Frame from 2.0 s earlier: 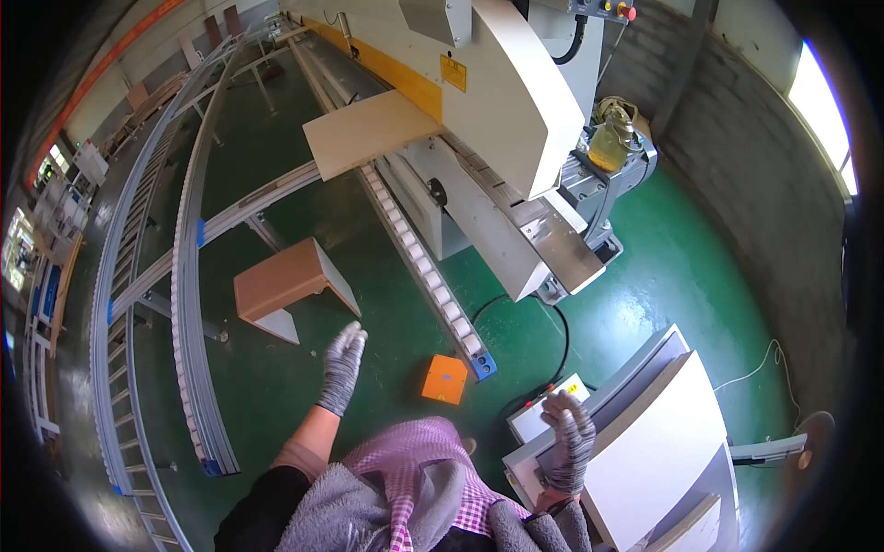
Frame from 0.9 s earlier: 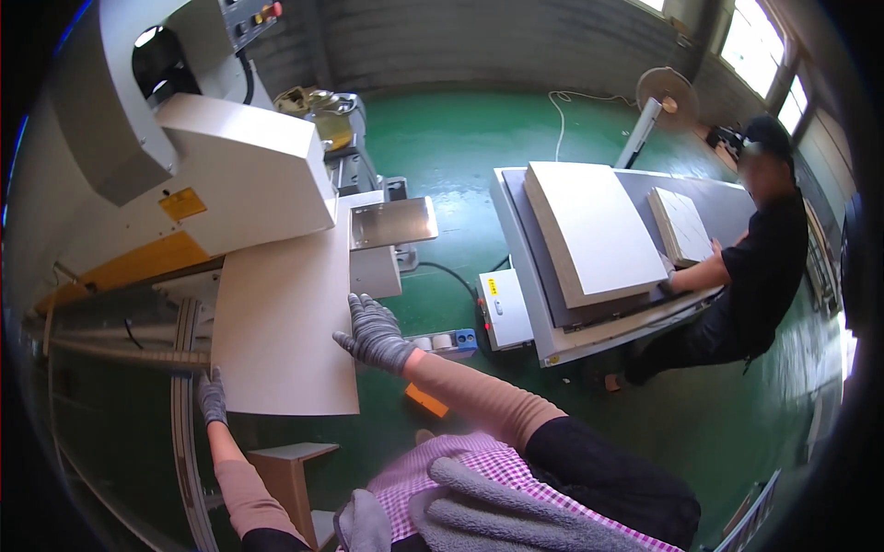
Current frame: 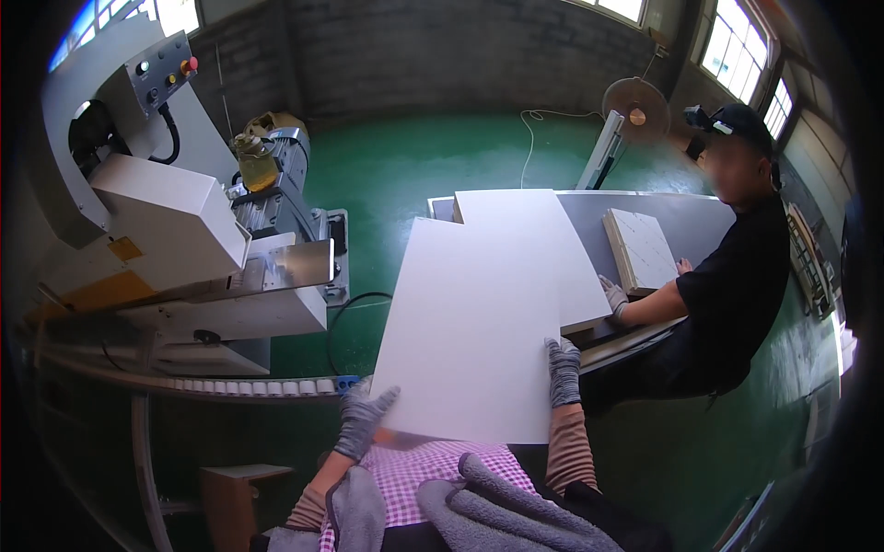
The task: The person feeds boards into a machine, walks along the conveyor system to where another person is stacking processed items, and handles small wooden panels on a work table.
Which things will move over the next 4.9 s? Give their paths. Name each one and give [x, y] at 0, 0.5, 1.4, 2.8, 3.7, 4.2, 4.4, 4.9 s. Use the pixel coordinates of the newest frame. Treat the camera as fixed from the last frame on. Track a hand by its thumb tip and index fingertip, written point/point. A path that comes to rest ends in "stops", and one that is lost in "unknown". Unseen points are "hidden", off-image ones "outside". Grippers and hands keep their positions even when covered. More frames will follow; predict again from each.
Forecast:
large white laminated board: [474, 328] [530, 270] [527, 257] stops
left hand: [397, 390]/[389, 384] [492, 334]/[468, 320] [356, 434]/[352, 426] unknown
right hand: [548, 338]/[545, 338] [584, 277]/[597, 270] [414, 334]/[408, 331] [332, 379]/[328, 364] stops

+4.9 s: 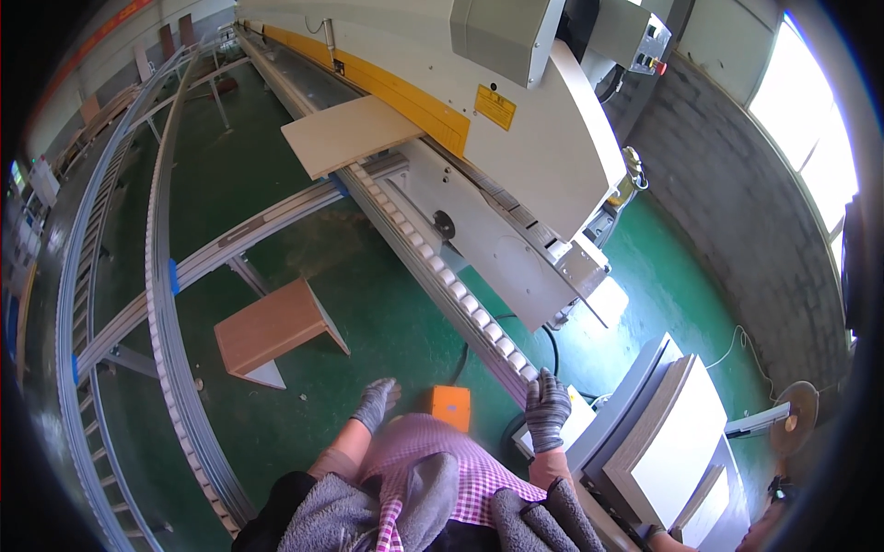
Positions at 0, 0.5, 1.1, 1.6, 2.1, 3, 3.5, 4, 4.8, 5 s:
large white laminated board: [349, 134] [349, 134] [419, 204] [462, 251] [569, 338] [687, 474] [697, 456] stops
left hand: [391, 379]/[394, 380] [349, 303]/[339, 294] [350, 202]/[332, 185] [381, 225]/[366, 212] [465, 338]/[458, 324] [629, 471]/[626, 457] [617, 485]/[640, 454] [570, 420]/[590, 393] [552, 391]/[542, 373] [551, 388]/[544, 372]
right hand: [536, 384]/[545, 372] [534, 387]/[545, 373] [533, 382]/[550, 373] [538, 350]/[559, 345] [590, 390]/[582, 394] [658, 525]/[653, 531] [652, 502]/[667, 505] [624, 493]/[642, 505] [651, 488]/[652, 473] [619, 479]/[618, 471]

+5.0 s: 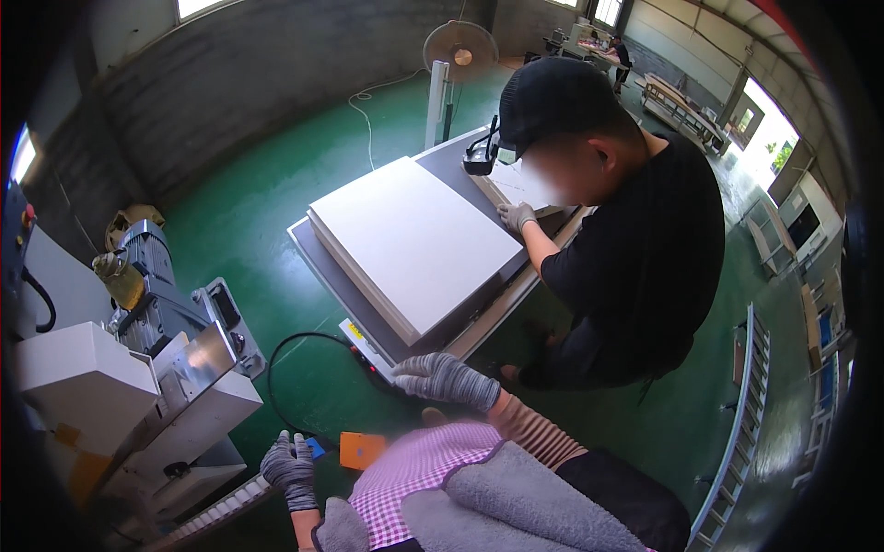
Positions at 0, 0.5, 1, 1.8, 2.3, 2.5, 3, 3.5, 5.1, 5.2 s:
right hand: [401, 383]/[397, 371] [395, 380]/[371, 365] [382, 413]/[363, 396] [380, 442]/[365, 429] [380, 440]/[365, 430] [383, 439]/[366, 430] [384, 446]/[370, 439] [385, 454]/[369, 444] [380, 463]/[366, 456] [380, 464]/[366, 456]

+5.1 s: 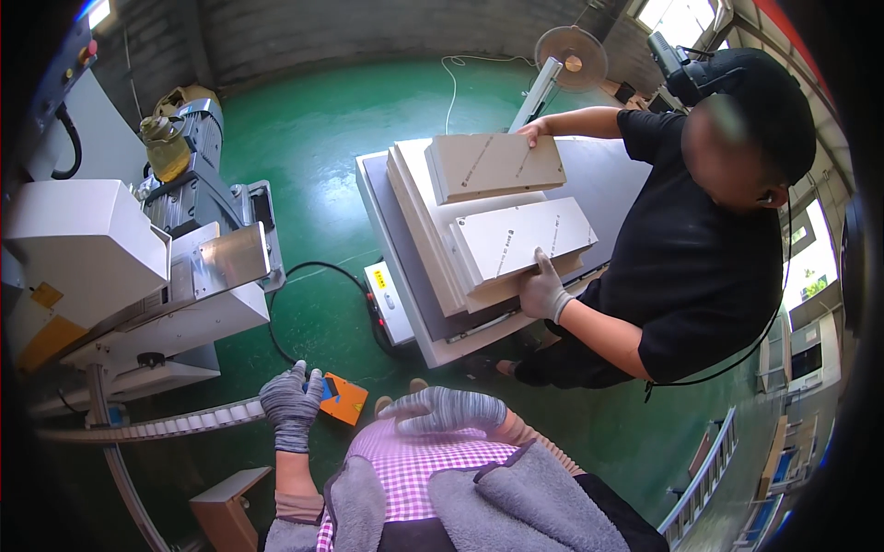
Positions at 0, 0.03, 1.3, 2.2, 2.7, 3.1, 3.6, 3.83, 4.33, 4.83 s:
right hand: [404, 431]/[385, 418] [404, 432]/[385, 418] [408, 419]/[395, 405] [493, 365]/[481, 366] [473, 369]/[459, 369] [424, 351]/[407, 352] [322, 341]/[303, 343] [310, 375]/[294, 374] [315, 399]/[300, 389] [310, 410]/[300, 392]

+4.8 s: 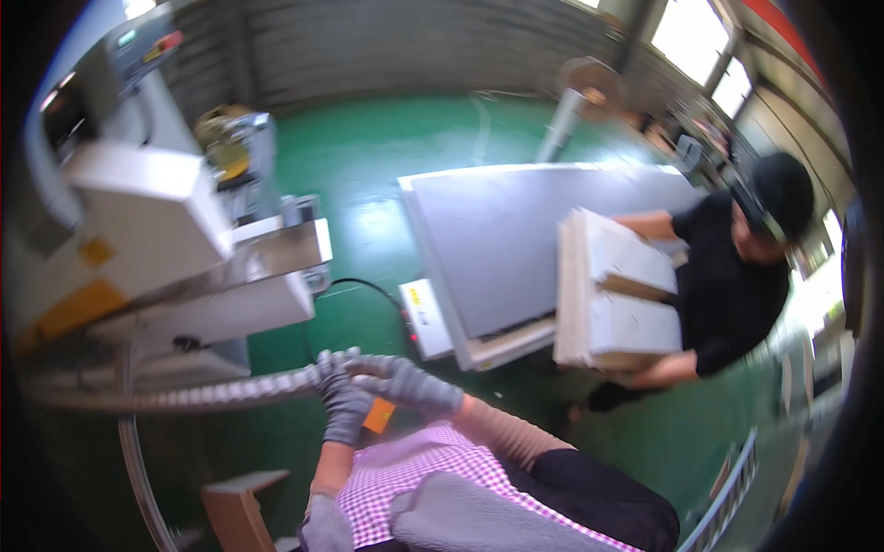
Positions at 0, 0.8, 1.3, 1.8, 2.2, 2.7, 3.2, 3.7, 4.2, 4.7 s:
left hand: [370, 378]/[356, 353] [284, 461]/[249, 460] outside unknown
right hand: [361, 379]/[351, 364] [276, 387]/[250, 355] [191, 396]/[168, 375] unknown

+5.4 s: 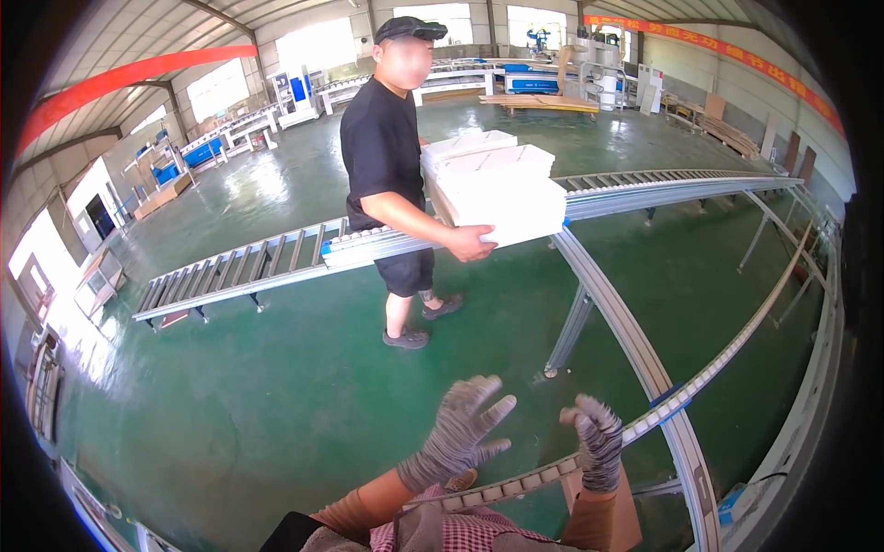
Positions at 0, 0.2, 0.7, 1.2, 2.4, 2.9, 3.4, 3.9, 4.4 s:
left hand: [504, 422]/[506, 404] [504, 428]/[506, 410] [526, 494]/[544, 481] [524, 501]/[538, 486] [543, 490]/[556, 461] [566, 464]/[581, 434] [551, 484]/[566, 459] [548, 483]/[573, 455] [544, 485]/[573, 460]
right hand: [574, 427]/[581, 395] [586, 427]/[585, 403] [560, 437]/[567, 422] [560, 439]/[563, 428] [578, 435]/[602, 414] [602, 459]/[628, 431] [525, 508]/[559, 481] outside unknown

